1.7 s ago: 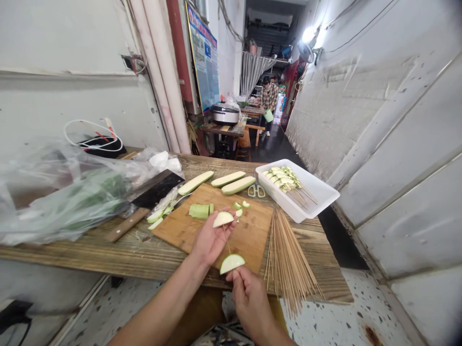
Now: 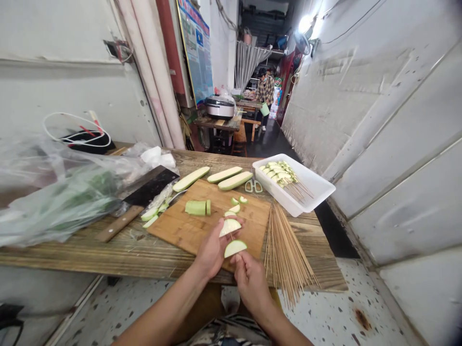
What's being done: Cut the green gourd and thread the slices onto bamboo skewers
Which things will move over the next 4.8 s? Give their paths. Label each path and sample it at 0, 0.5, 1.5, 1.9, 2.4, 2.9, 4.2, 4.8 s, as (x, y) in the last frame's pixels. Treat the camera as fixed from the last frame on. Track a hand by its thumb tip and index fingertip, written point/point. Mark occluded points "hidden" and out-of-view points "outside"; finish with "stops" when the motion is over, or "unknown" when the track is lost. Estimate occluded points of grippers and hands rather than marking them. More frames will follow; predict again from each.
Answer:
left hand: (228, 221)/(237, 220) (195, 220)/(193, 204) (190, 216)/(194, 200) (189, 217)/(190, 203) (183, 217)/(186, 202) (190, 215)/(194, 199) (188, 218)/(191, 203) (194, 215)/(197, 202)

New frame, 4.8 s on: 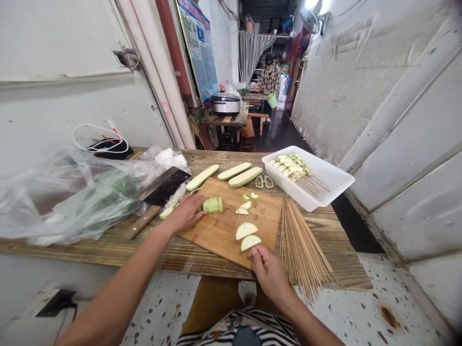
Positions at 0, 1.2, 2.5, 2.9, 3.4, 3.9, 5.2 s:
bamboo skewer: (248, 235) (232, 249) (234, 249) (234, 249) (234, 249) (234, 249) (235, 253)
half-moon gourd slice: (250, 242) (240, 266) (241, 267) (242, 266) (242, 267) (240, 265) (241, 269)
half-moon gourd slice: (246, 231) (233, 251) (234, 251) (235, 251) (235, 252) (234, 249) (235, 254)
half-moon gourd slice: (201, 206) (216, 214) (217, 214) (217, 215) (218, 215) (219, 215) (222, 219)
left hand: (207, 213)/(210, 200) (210, 211)/(222, 204) (212, 211)/(223, 205) (212, 211)/(224, 205) (215, 212)/(224, 207) (214, 211)/(223, 208) (217, 217)/(222, 216)
right hand: (254, 251)/(249, 261) (246, 276)/(242, 290) (246, 276)/(241, 290) (247, 277)/(242, 289) (247, 278)/(241, 291) (246, 275)/(240, 288) (248, 280)/(241, 293)

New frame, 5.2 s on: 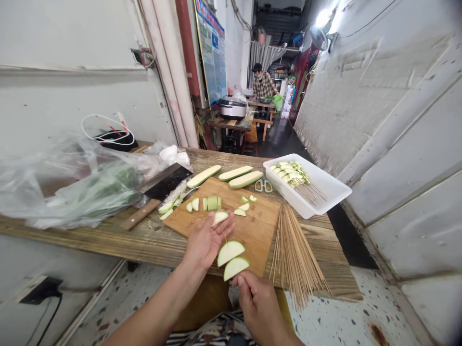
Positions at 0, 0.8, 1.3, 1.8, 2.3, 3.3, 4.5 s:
half-moon gourd slice: (235, 267) (236, 268) (238, 266) (238, 266) (240, 262) (241, 267) (242, 278)
half-moon gourd slice: (230, 252) (231, 252) (233, 251) (233, 251) (236, 247) (236, 250) (237, 260)
half-moon gourd slice: (220, 217) (220, 218) (224, 218) (225, 221) (229, 225) (229, 226) (225, 225)
left hand: (216, 215)/(221, 214) (216, 215)/(223, 212) (221, 218)/(225, 216) (224, 220)/(229, 217) (224, 221)/(234, 216) (239, 229)/(237, 216) (233, 226)/(234, 216)
right hand: (241, 278)/(232, 291) (242, 279)/(234, 290) (243, 277)/(235, 289) (243, 275)/(235, 289) (245, 271)/(237, 284) (245, 278)/(238, 291) (246, 292)/(238, 304)

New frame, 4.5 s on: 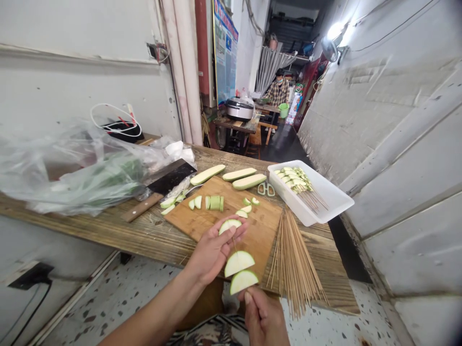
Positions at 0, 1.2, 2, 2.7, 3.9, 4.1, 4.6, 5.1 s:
bamboo skewer: (236, 253) (239, 254) (240, 258) (249, 245) (243, 243) stops
half-moon gourd slice: (243, 281) (244, 280) (245, 276) (252, 260) (246, 256) stops
half-moon gourd slice: (239, 262) (240, 262) (240, 258) (249, 245) (243, 243) stops
half-moon gourd slice: (230, 226) (233, 229) (238, 237) (246, 231) (240, 230) stops
left hand: (237, 227)/(239, 217) (240, 231)/(242, 225) (237, 229)/(244, 227) (195, 219)/(193, 207) (203, 208)/(203, 190) (200, 208)/(203, 195) (199, 205)/(204, 193) (199, 205)/(202, 190)
right hand: (247, 296)/(238, 307) (248, 294)/(239, 306) (250, 289)/(241, 301) (255, 270)/(246, 281) (250, 265)/(243, 277) stops

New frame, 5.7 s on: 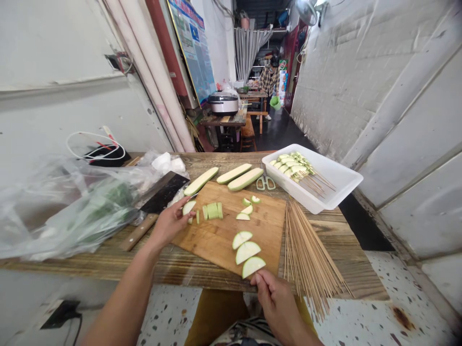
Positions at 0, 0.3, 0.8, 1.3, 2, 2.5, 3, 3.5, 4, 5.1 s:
bamboo skewer: (248, 252) (247, 251) (238, 265) (238, 265) (239, 266) (240, 265) (243, 259) (246, 257) stops
half-moon gourd slice: (253, 266) (253, 266) (247, 282) (247, 283) (248, 283) (248, 282) (249, 277) (252, 274) stops
half-moon gourd slice: (248, 252) (247, 251) (238, 265) (239, 266) (239, 266) (240, 265) (243, 259) (246, 257) (247, 257) (249, 258)
half-moon gourd slice: (242, 238) (242, 239) (230, 251) (230, 252) (232, 252) (234, 251) (238, 245) (241, 241) (243, 242) (247, 242)
half-moon gourd slice: (189, 207) (190, 209) (213, 223) (218, 227) (219, 227) (223, 226) (233, 219) (236, 219) (241, 221) (245, 224)
left hand: (194, 212)/(192, 197) (194, 212)/(193, 207) (211, 219)/(215, 216) (216, 221)/(221, 219) (216, 222)/(223, 220) (222, 220)/(224, 219) (231, 214)/(231, 214) (234, 214)/(233, 215) (238, 217)/(239, 216) (243, 221)/(244, 219)
right hand: (259, 275)/(253, 289) (259, 276)/(253, 289) (255, 294)/(250, 311) (254, 295)/(250, 312) (256, 297)/(249, 310) (255, 297)/(248, 309) (255, 290)/(247, 301) (258, 288)/(248, 296) stops

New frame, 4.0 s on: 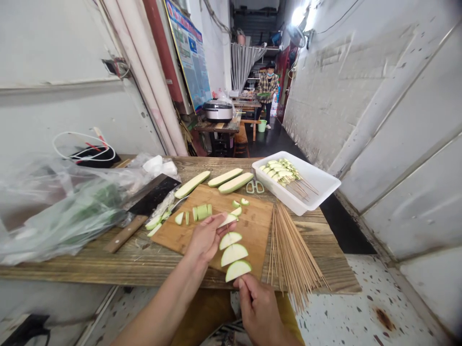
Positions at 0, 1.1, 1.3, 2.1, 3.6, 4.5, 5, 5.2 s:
bamboo skewer: (233, 253) (235, 254) (235, 253) (236, 254) (239, 247) (232, 248) (236, 239) (235, 238)
half-moon gourd slice: (233, 254) (235, 254) (235, 254) (236, 255) (239, 250) (234, 249) (239, 245) (236, 247)
half-moon gourd slice: (230, 239) (233, 240) (233, 240) (234, 241) (235, 235) (227, 234) (232, 227) (232, 228)
left hand: (226, 216)/(227, 216) (230, 220)/(232, 219) (231, 222)/(231, 219) (234, 221)/(234, 221) (223, 212)/(231, 210) (235, 236)/(242, 237) (239, 243)/(247, 242) (246, 251)/(249, 251)

